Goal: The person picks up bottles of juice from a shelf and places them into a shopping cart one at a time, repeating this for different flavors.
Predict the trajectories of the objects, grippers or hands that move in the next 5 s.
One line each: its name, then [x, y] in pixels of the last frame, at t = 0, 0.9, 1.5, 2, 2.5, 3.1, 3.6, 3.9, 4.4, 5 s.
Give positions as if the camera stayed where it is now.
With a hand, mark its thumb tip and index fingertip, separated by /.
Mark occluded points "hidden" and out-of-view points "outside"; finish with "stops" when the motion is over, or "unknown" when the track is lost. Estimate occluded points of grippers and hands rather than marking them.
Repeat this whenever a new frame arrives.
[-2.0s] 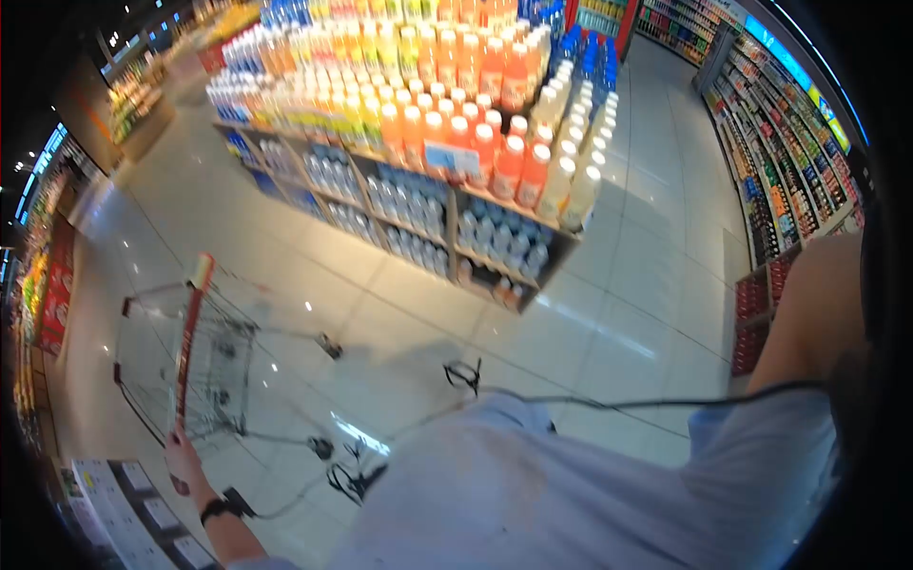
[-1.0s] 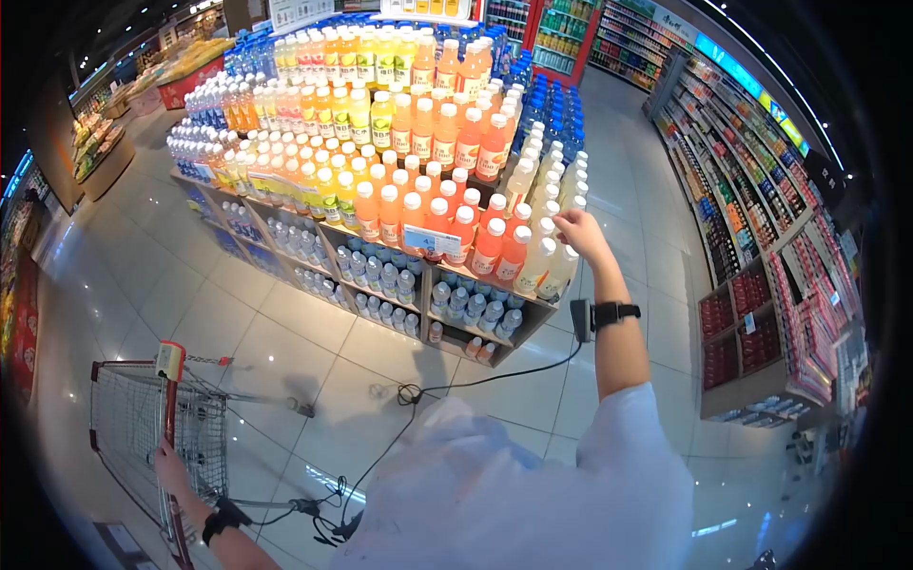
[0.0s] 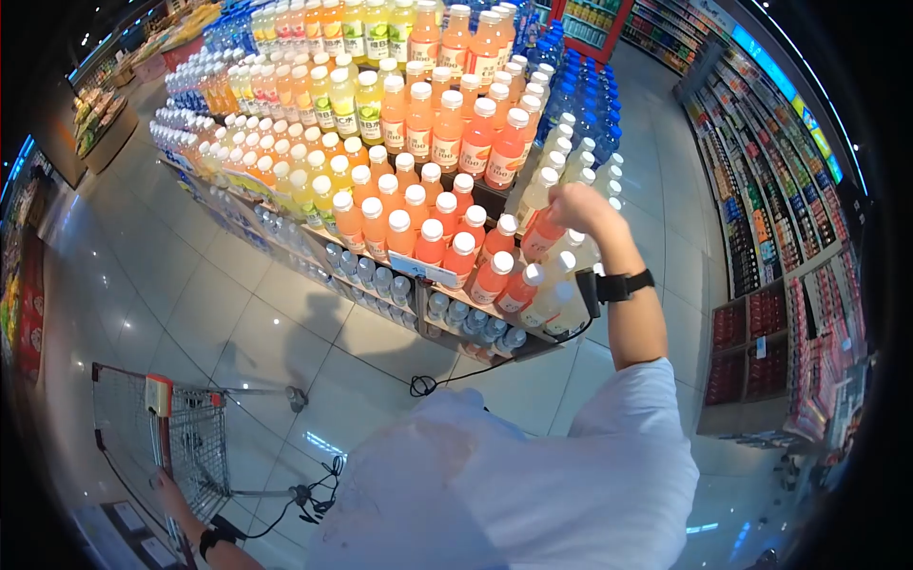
metal shopping cart with red trim: [164, 442] [150, 481] [161, 507] [152, 505] [149, 499] [155, 494] [158, 500] [165, 493] [189, 440] [205, 393]
pink-red juice bottle with white cap: [542, 232] [95, 429] [116, 431] [176, 472] [229, 467] [300, 456] [286, 462] [281, 461] [274, 459] [274, 459]
left hand: [160, 468]/[162, 476] [201, 470]/[205, 481] [200, 539]/[208, 539] [231, 562]/outside [214, 546]/[205, 550] [214, 543]/[211, 557] [217, 546]/[211, 559] [223, 546]/[220, 559] [218, 532]/[221, 547] [222, 534]/[229, 551]
right hand: [559, 213]/[555, 206] [78, 438]/[62, 421] [94, 451]/[79, 438] [153, 489]/[147, 481] [207, 485]/[204, 478] [274, 469]/[277, 464] [251, 485]/[255, 479] [187, 489]/[195, 485] [240, 372]/[246, 374] [497, 214]/[508, 204]

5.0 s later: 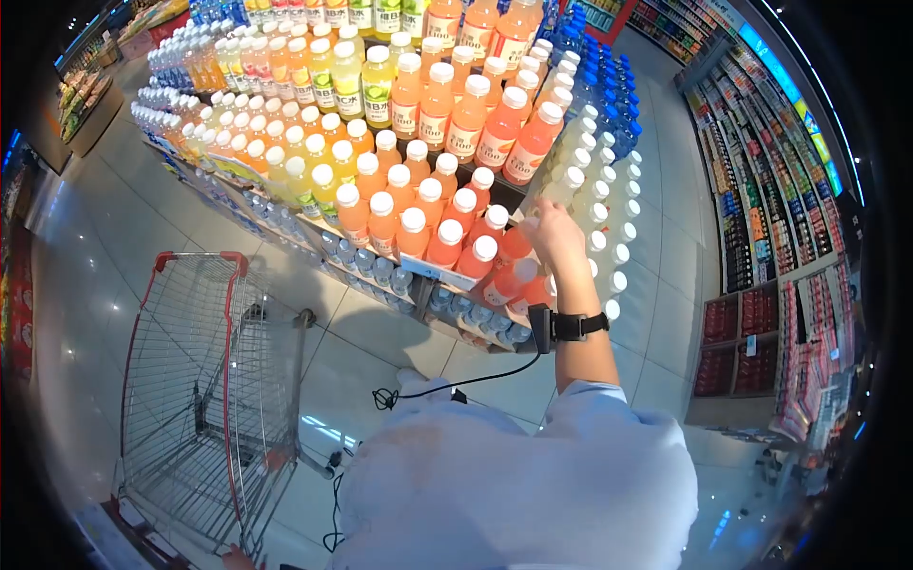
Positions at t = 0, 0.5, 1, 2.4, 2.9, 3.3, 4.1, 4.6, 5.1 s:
metal shopping cart with red trim: [200, 399] [201, 391] [190, 443] [165, 496] [153, 452] [170, 433] [195, 388] [193, 388] [180, 434]
pink-red juice bottle with white cap: [516, 241] [536, 230] [304, 305] [261, 462] [252, 450] stops
pink-red juice bottle with white cap: [488, 229] [488, 229] hidden hidden hidden hidden [486, 230] [528, 208] [405, 270]
left hand: [232, 546]/[240, 561] [235, 544]/[242, 557] [234, 541]/[240, 555] [219, 550]/[221, 556] [208, 546]/[210, 554] [207, 544]/[212, 552] [211, 544]/[210, 543] [217, 540]/[216, 544] [213, 535]/[208, 542]
right hand: [523, 220]/[534, 209] [551, 214]/[567, 210] [354, 275]/[375, 262] [262, 465]/[261, 462] [167, 496]/[171, 487] [210, 455]/[214, 444] [490, 219]/[502, 204] [543, 193]/[557, 182] [413, 259]/[454, 230]

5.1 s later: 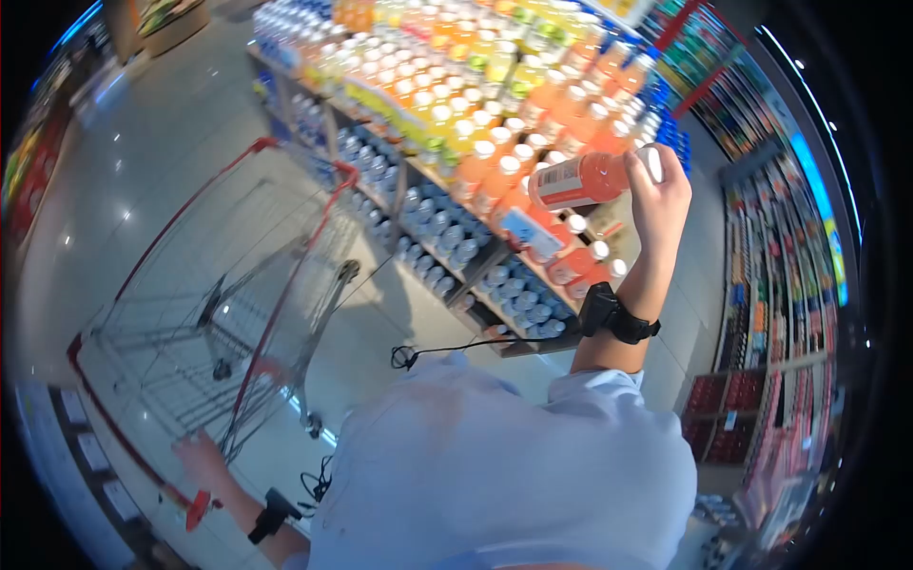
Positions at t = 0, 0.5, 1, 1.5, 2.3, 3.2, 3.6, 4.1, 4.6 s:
metal shopping cart with red trim: [214, 306] [172, 350] [157, 334] [157, 329] [216, 296] [242, 274] [246, 275] [200, 322] [171, 340]
pink-red juice bottle with white cap: [588, 178] [201, 291] [221, 343] [245, 356] stops
pink-red juice bottle with white cap: hidden hidden hidden hidden hidden [554, 199] [605, 185] [531, 147] [198, 284]
left hand: [199, 432]/[186, 439] [205, 432]/[191, 438] [201, 431]/[194, 438] [198, 431]/[191, 437] [209, 430]/[197, 434] [206, 434]/[198, 433] [210, 430]/[200, 433] [219, 430]/[197, 425] [211, 431]/[196, 433]
right hand: [629, 154]/[640, 154] [177, 274]/[192, 249] [205, 341]/[210, 331] [231, 362]/[238, 352] [317, 210]/[310, 220] [564, 185]/[567, 187] [621, 167]/[635, 166] [586, 130]/[597, 122] [181, 274]/[189, 255]

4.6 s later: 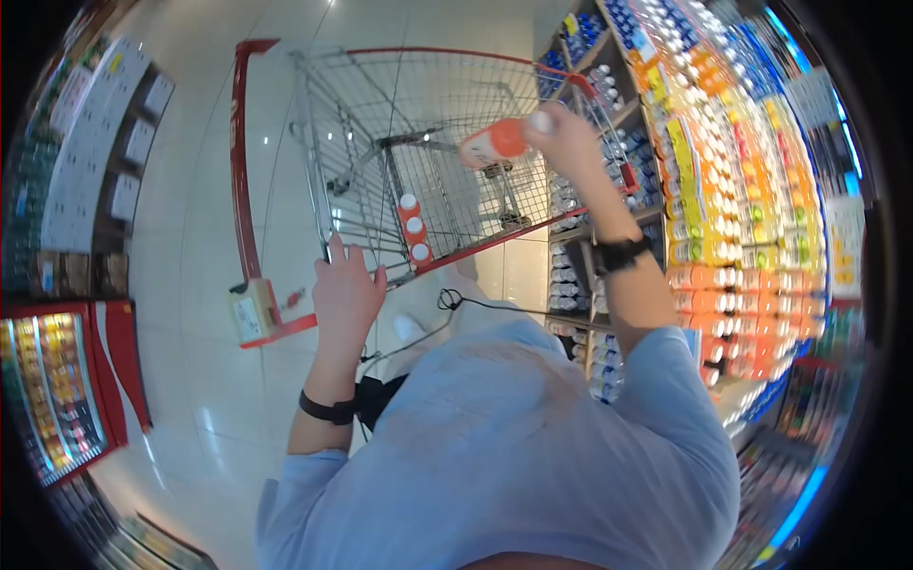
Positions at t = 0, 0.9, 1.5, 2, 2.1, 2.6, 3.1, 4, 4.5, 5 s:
metal shopping cart with red trim: [428, 157] [401, 126] [469, 165] [511, 170] [504, 165] [498, 160] [496, 153] [448, 139] [439, 110] [433, 90]
pink-red juice bottle with white cap: [499, 142] [402, 189] [402, 177] stops
pink-red juice bottle with white cap: hidden hidden hidden hidden [728, 347] [706, 343] [735, 369] [610, 175] [501, 128] [437, 108]
left hand: [376, 272]/[352, 256] [363, 263]/[349, 252] [378, 267]/[355, 250] [381, 263]/[352, 254] [377, 255]/[347, 249] [364, 246]/[336, 252] [360, 258]/[339, 256] [402, 296]/[358, 256] unknown
right hand: [526, 130]/[539, 122] [397, 188]/[401, 172] [568, 165]/[563, 156] [744, 333]/[745, 331] [745, 346]/[749, 345] [725, 346]/[729, 342] [759, 375]/[762, 373] [657, 170]/[668, 159] unknown

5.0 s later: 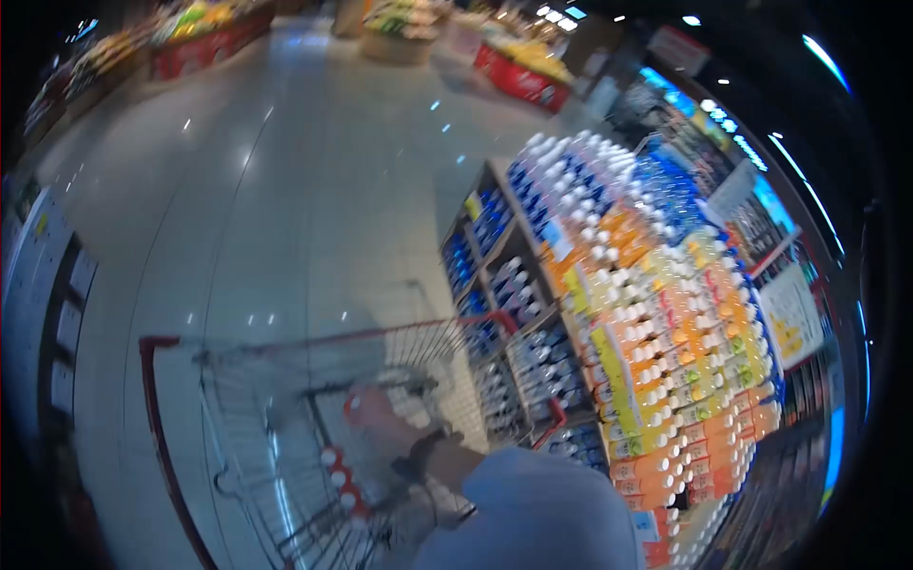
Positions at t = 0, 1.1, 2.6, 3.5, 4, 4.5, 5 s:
metal shopping cart with red trim: [349, 427] [335, 437] [439, 450] [406, 496] [359, 509] [320, 458] [307, 450]
pink-red juice bottle with white cap: [355, 409] [326, 423] stops
orange juice bottle with white cap: hidden hidden [669, 492] [702, 520] [444, 481] [324, 405] [322, 407]
left hand: outside outside/[301, 559] [316, 565]/[301, 558] outside/[314, 565] outside/[315, 569] outside [326, 569]/[311, 569]
right hand: [346, 419]/[350, 399] [331, 410]/[334, 400] [674, 487]/[676, 486] [735, 517]/[734, 511] [464, 477]/[479, 456] [323, 401]/[331, 390] [318, 409]/[323, 396]

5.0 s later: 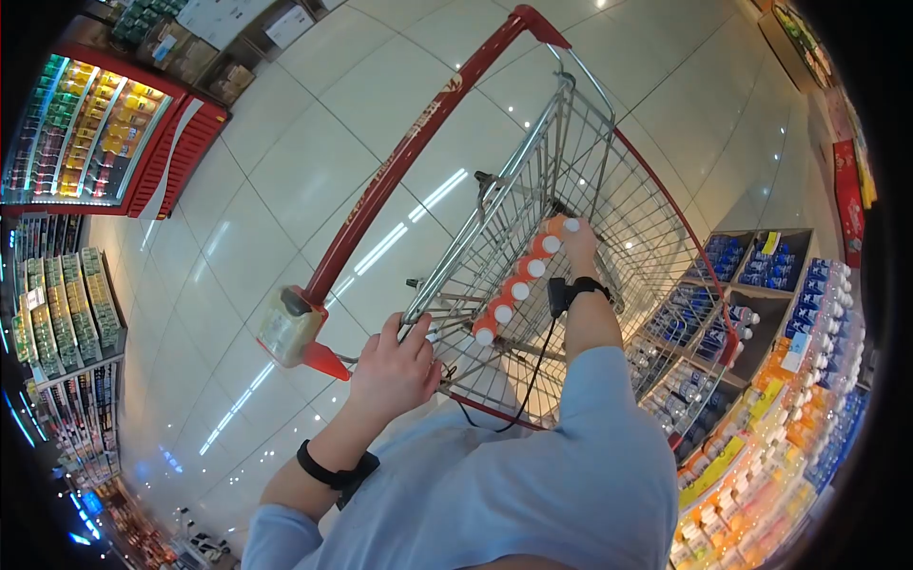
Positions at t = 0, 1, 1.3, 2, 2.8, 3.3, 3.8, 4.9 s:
metal shopping cart with red trim: [578, 256] [599, 387] [605, 400] [609, 378] [574, 386] [543, 373] [576, 313] [593, 374]
orange juice bottle with white cap: [622, 528] [622, 528] [622, 528] [604, 536] outside [645, 432] [531, 327] [521, 492]
right hand: [560, 226]/[572, 222] [607, 552]/[610, 544] outside outside outside [649, 508]/[662, 499] [533, 328]/[542, 338] [652, 496]/[654, 479]

